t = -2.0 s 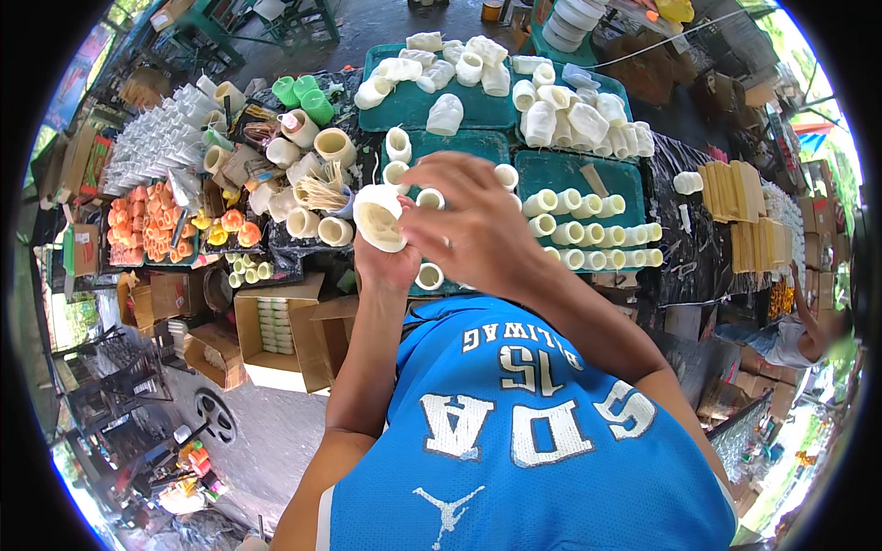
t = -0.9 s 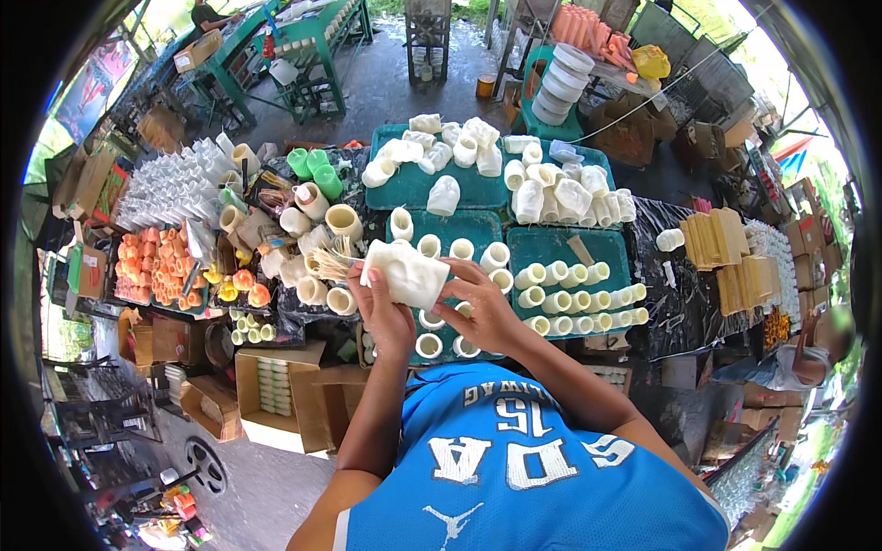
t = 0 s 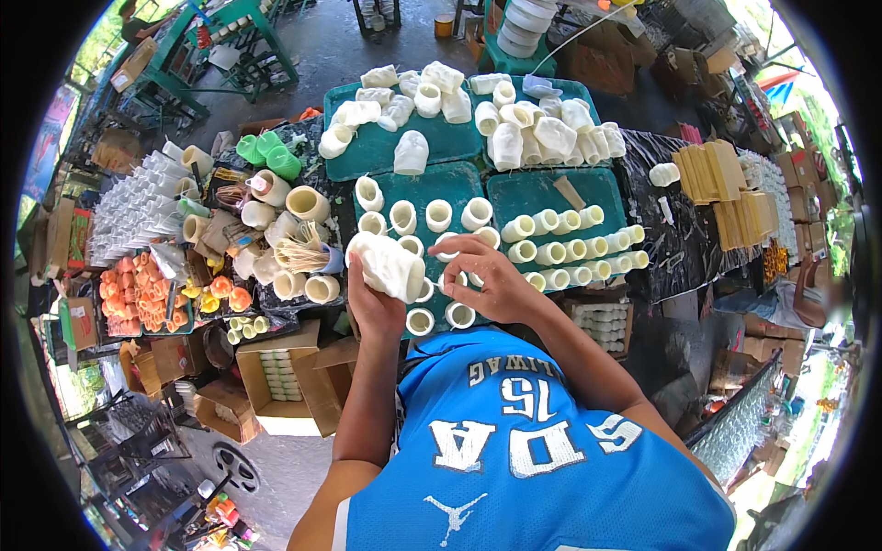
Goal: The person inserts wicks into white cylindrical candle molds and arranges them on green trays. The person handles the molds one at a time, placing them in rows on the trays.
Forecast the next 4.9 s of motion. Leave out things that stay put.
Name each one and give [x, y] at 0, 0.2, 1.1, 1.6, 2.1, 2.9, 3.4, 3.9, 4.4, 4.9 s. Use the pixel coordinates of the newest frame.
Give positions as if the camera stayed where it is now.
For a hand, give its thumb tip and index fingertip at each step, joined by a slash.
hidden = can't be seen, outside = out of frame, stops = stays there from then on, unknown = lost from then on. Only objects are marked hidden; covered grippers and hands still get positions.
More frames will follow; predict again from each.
white figured candle mold: [387, 266] [408, 265] [414, 168] [398, 187] [406, 184] stops
wide white figured mold: [411, 152] [411, 152] [411, 152] [411, 152] [415, 141] [427, 131] stops
white candle mold: [427, 99] [427, 99] [427, 99] [427, 99] [427, 99] [427, 99] [427, 93] [456, 173] [443, 189] [441, 185]
white candle mold: [442, 76] [442, 76] [442, 76] [442, 76] [442, 76] [442, 76] [442, 72] [474, 157] [465, 177] [459, 182]
left hand: [347, 256]/[369, 236] [371, 248]/[398, 237] [380, 216]/[381, 209] [374, 197]/[364, 182] [394, 187]/[388, 178] [403, 180]/[398, 171] [377, 198]/[373, 187] [458, 200]/[443, 158] [446, 206]/[436, 178] [441, 198]/[433, 173]
right hand: [449, 291]/[452, 287] [459, 293]/[461, 291] [413, 175]/[436, 156] [390, 175]/[422, 166] [426, 147]/[439, 134] [428, 95]/[443, 81] [430, 87]/[433, 83] [462, 166]/[466, 170] [469, 186]/[463, 168] [465, 200]/[456, 171]

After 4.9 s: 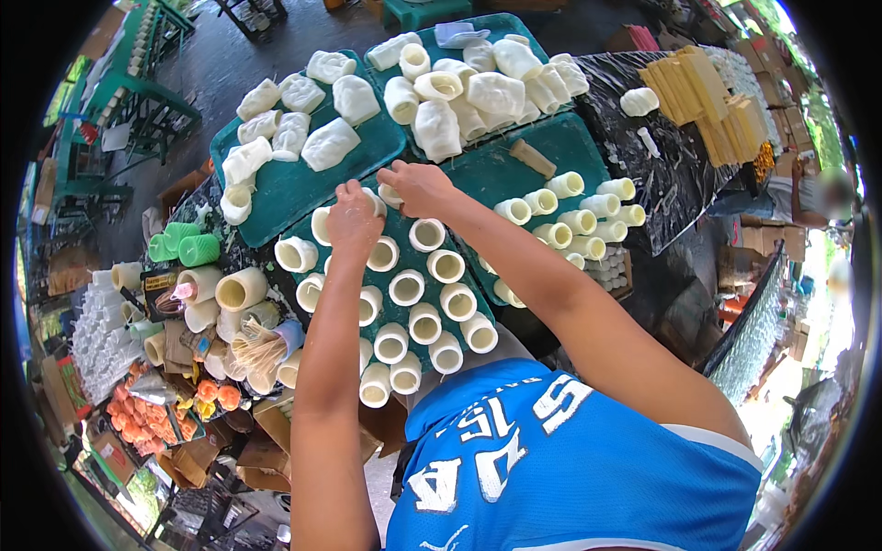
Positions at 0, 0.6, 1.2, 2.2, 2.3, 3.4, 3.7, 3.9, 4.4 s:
slim tan tube mold: [533, 158] [533, 158] [525, 158] [377, 139] stops
white oval candle mold: hidden hidden hidden [553, 90] [555, 91] [471, 171] [471, 173] [463, 186] [469, 191]
white ribbed candle mold: [555, 84] [555, 84] [555, 84] hidden hidden [550, 80] [585, 72] [606, 99] [579, 155]
white ribbed candle mold: [569, 74] [569, 74] [569, 74] [569, 74] [569, 74] [564, 71] [599, 56] [599, 75] [604, 141]
left hand: [377, 218]/[357, 193] [382, 214]/[354, 178] [412, 211]/[391, 186] [390, 177]/[381, 158] [396, 163]/[388, 142] [476, 180]/[460, 186] [479, 191]/[466, 193] [475, 200]/[456, 206] [469, 206]/[454, 200]
right hand: [406, 209]/[384, 179] [397, 207]/[401, 173] [529, 170]/[529, 153] [550, 104]/[561, 100] [553, 105]/[562, 103] [578, 68]/[567, 73] [608, 56]/[604, 60] [610, 79]/[613, 88] [584, 159]/[592, 158]

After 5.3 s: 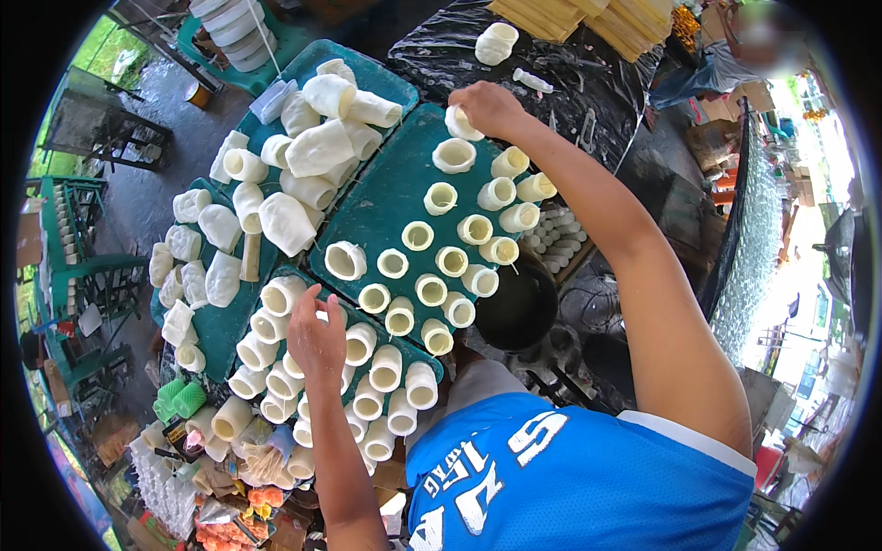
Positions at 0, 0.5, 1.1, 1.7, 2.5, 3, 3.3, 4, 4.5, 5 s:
white ribbed candle mold: [463, 123] [421, 127] stops
white figured candle mold: [329, 95] [329, 95] [329, 95] [329, 95] [329, 95] [329, 95] [336, 90] [373, 149] [390, 169] [389, 179]
left hand: [330, 299]/[317, 289] [322, 325]/[310, 315] [310, 330]/[300, 322] [316, 327]/[307, 322] [322, 343]/[312, 333] [344, 356]/[334, 346] [354, 373]/[343, 362] [339, 310]/[329, 297] [350, 356]/[340, 344] [364, 367]/[352, 353]
right hand: [470, 109]/[453, 104] [431, 116]/[415, 104] [483, 136]/[479, 136] [478, 144]/[478, 140] [441, 117]/[448, 115] [367, 72]/[382, 60] [351, 83]/[368, 79] [392, 126]/[384, 104] [411, 173]/[402, 148] [301, 160]/[296, 132]

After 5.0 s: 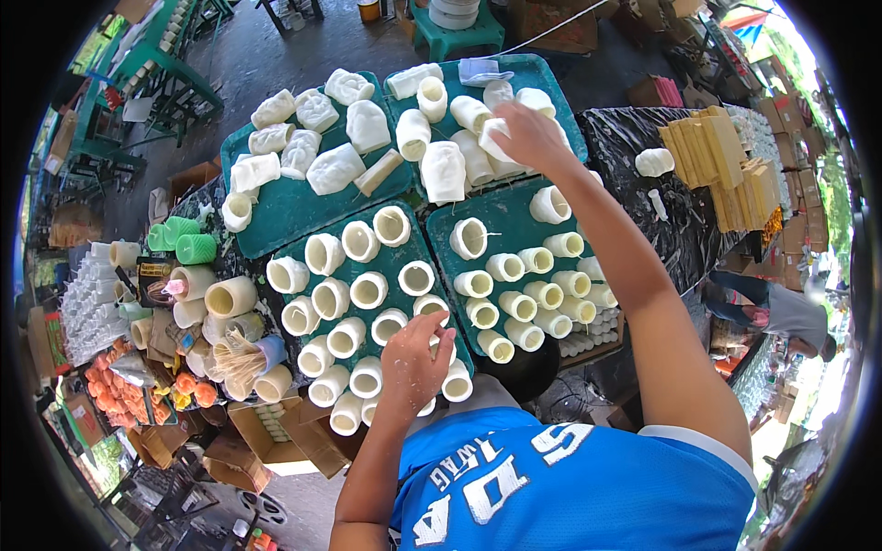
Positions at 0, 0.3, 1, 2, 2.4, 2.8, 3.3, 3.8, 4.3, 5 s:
white candle mold: [431, 98] [427, 87] [517, 214] stops
long white cylindrical mold: [412, 79] [412, 79] [412, 79] [408, 81] [431, 55] [439, 195] [390, 298] [332, 296] [337, 291] hidden
white figured candle mold: [331, 298] [331, 298] [331, 298] [331, 298] [331, 298] [333, 293] [309, 292] [241, 376] [255, 383] [316, 315]
left hand: [450, 333]/[446, 315] [428, 342]/[423, 324] [463, 276]/[457, 257] [364, 386]/[357, 370] [332, 381]/[325, 367] [348, 311]/[331, 303] [305, 306]/[293, 300] [234, 384]/[230, 376] [247, 388]/[241, 379] [336, 326]/[321, 308]
right hand: [491, 137]/[501, 113] [420, 108]/[426, 75] [517, 229]/[517, 198] [442, 83]/[423, 63] [447, 68]/[458, 47] [422, 226]/[432, 167] [380, 317]/[383, 280] [348, 303]/[325, 284] [352, 301]/[325, 282] [349, 347]/[329, 291]

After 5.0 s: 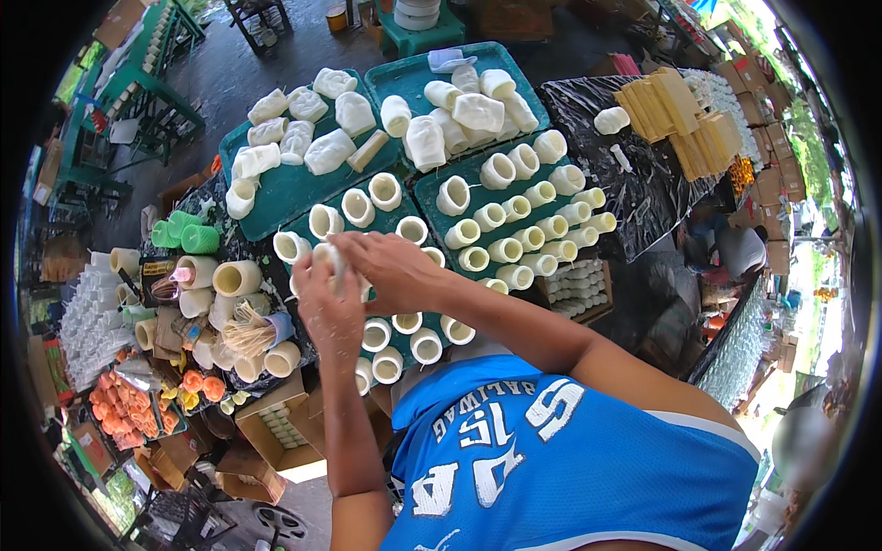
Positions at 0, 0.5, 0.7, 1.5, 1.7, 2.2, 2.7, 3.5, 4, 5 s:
white oval candle mold: [453, 196] [453, 196] [450, 197] [441, 196] [447, 194] [463, 189] [479, 183] [444, 192] stops
white figured candle mold: [328, 262] [509, 156] [493, 154] [465, 180] [473, 181] stops
left hand: [347, 270]/[332, 257] [446, 187]/[424, 173] [443, 197]/[428, 189] [437, 194]/[421, 190] [463, 182]/[443, 168] [478, 191]/[466, 170] [480, 200]/[465, 168] [505, 188]/[488, 159] [389, 298]/[379, 277] [295, 391]/[294, 376]
right hand: [359, 292]/[339, 239] [497, 166]/[515, 140] [486, 162]/[496, 142] [467, 194]/[476, 170] [500, 167]/[506, 153] [502, 163]/[501, 165] [530, 161]/[527, 153] [556, 190]/[562, 187] [533, 240]/[533, 230] [519, 236]/[519, 225]

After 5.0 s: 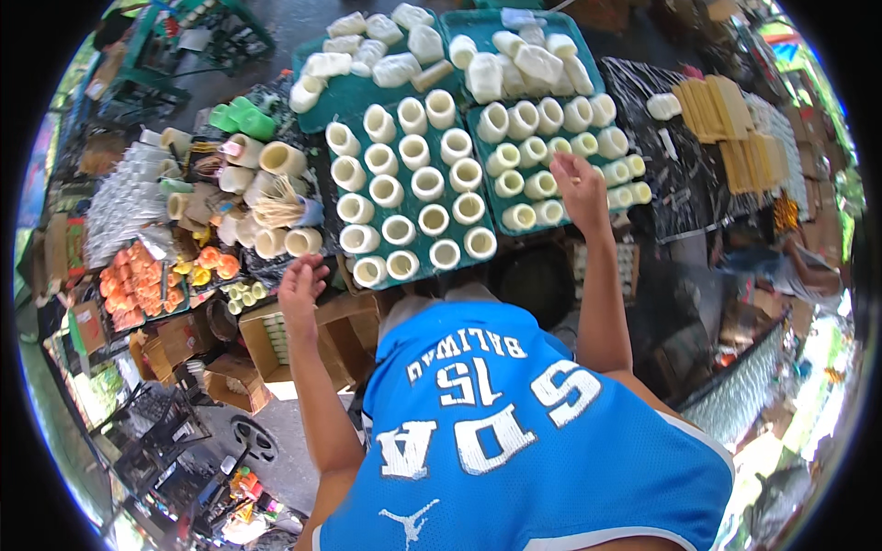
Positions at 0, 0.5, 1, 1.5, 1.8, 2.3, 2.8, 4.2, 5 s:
smooth white candle mold: [561, 47] [561, 47] [561, 47] [561, 47] [561, 47] [576, 50] [587, 68] [584, 55] [576, 54]
left hand: [306, 265]/[311, 253] [354, 241]/[360, 233] [359, 195]/[365, 188] [391, 107]/[349, 106] [397, 114]/[336, 106] unknown
right hand: [556, 164]/[558, 158] [582, 229]/[589, 222] [615, 173]/[619, 167] [585, 118]/[587, 116] [593, 75]/[597, 75] [592, 50]/[593, 48] [605, 62]/[596, 56] [586, 52]/[598, 49] [571, 64]/[594, 57]

